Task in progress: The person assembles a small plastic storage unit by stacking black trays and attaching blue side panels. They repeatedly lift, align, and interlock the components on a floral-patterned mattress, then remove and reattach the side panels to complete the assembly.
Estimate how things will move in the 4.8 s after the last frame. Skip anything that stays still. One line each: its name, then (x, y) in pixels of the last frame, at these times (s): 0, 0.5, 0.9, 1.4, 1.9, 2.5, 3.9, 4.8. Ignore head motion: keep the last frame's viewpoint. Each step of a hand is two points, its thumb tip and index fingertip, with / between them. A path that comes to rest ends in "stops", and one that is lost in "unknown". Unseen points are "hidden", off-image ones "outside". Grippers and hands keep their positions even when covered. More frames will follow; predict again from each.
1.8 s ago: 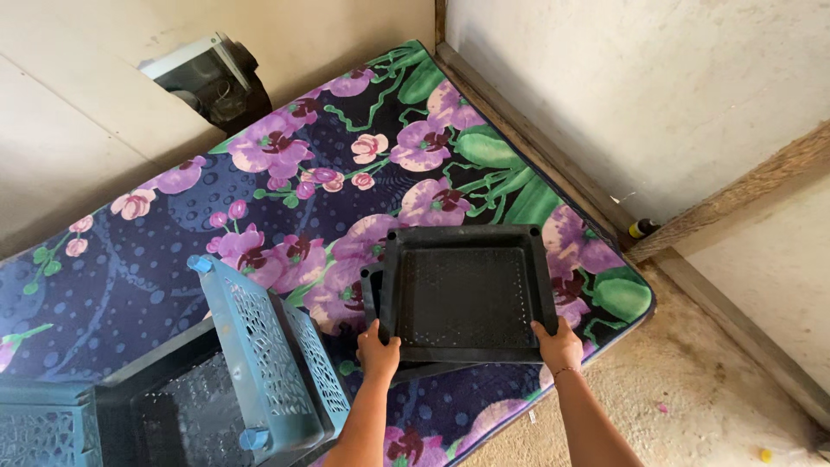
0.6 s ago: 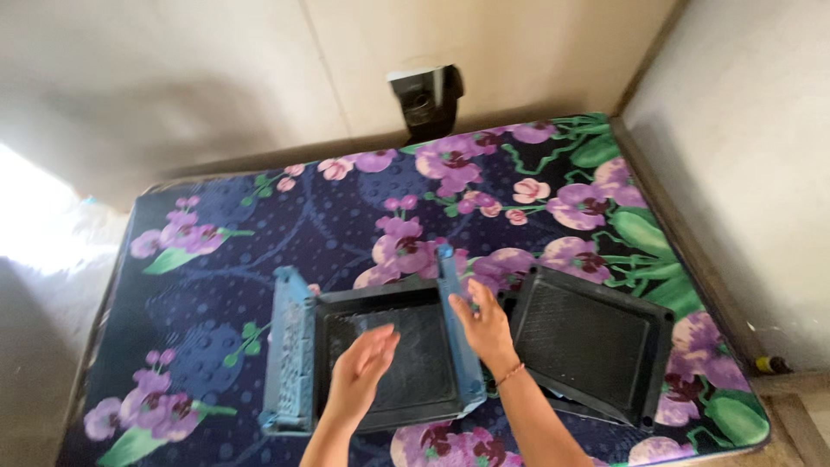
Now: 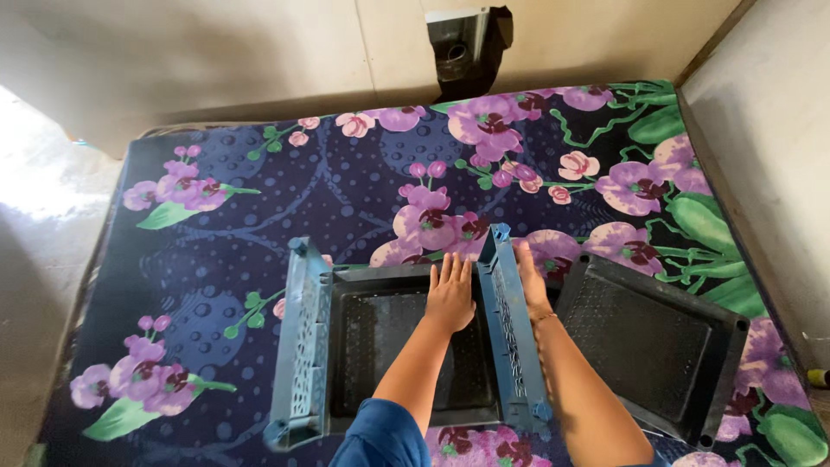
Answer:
blue lattice side panel: (512, 331) (507, 336) (513, 337) (509, 339) (502, 342) (519, 336) (516, 344) (514, 351)
left hand: (471, 300)/(465, 261) (475, 299)/(464, 254) (486, 276)/(465, 256) (486, 277)/(465, 258) (489, 275)/(465, 252) (492, 276)/(467, 256) (501, 390)/(479, 342) (499, 389)/(486, 348)
right hand: (525, 244)/(499, 249) (502, 244)/(482, 250) (499, 248)/(480, 252) (498, 247)/(480, 251) (502, 263)/(485, 264) (524, 368)/(513, 353) (516, 402)/(524, 383) (516, 365)/(502, 360)

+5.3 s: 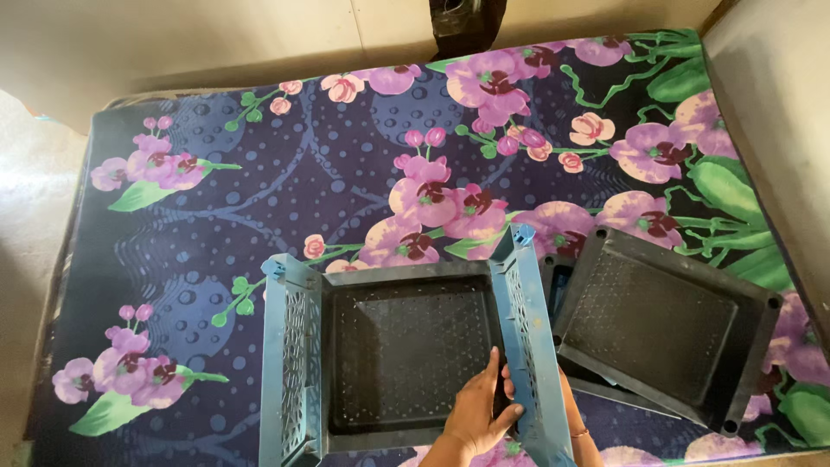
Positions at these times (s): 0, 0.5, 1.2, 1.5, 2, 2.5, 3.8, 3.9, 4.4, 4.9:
black plastic tray: (412, 354) (411, 358) (409, 357) (411, 358) (409, 357) (405, 348) (411, 335) stops
blue lattice side panel: (532, 345) (531, 351) (524, 351) (518, 346) (519, 357) (583, 366) (634, 293) (633, 291) (634, 308) (634, 308)
left hand: (522, 405)/(491, 349) (520, 407)/(504, 360) (497, 394)/(496, 349) (499, 396)/(497, 355) (502, 393)/(500, 352) (504, 383)/(495, 344) (592, 335)/(575, 300) (596, 339)/(579, 300) (559, 368)/(553, 327) (266, 422)/(174, 379)
right hand: (535, 357)/(515, 359) (529, 364)/(512, 358) (521, 347)/(503, 354) (515, 322)/(496, 329) (512, 325)/(491, 334) (569, 325)/(530, 323) (669, 341)/(677, 326) (663, 340)/(670, 325) (595, 316)/(629, 298) (471, 319)/(504, 286)

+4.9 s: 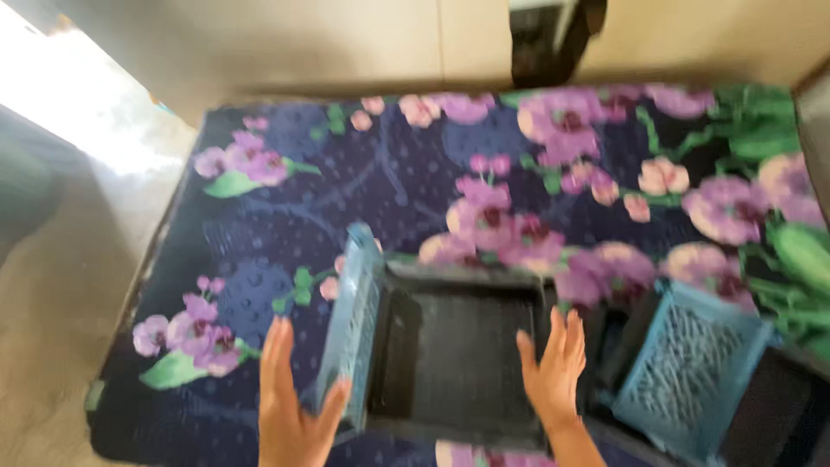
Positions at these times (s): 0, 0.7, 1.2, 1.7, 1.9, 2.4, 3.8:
black plastic tray: (456, 355) (460, 348) (467, 346) (473, 349) (471, 346) (466, 352) (466, 352)
blue lattice side panel: (350, 335) (344, 329) (364, 331) (365, 328) (361, 323) (362, 321) (347, 330)
left hand: (343, 379)/(283, 326) (356, 419)/(311, 371) (375, 396)/(364, 392) (368, 394)/(348, 388) (368, 396)/(352, 399) (369, 393)/(354, 396) unknown
right hand: (520, 334)/(556, 307) (477, 346)/(503, 316) (472, 357)/(496, 327) (473, 359)/(498, 327) (471, 357)/(495, 327) (387, 340)/(392, 333) (305, 383)/(328, 374)

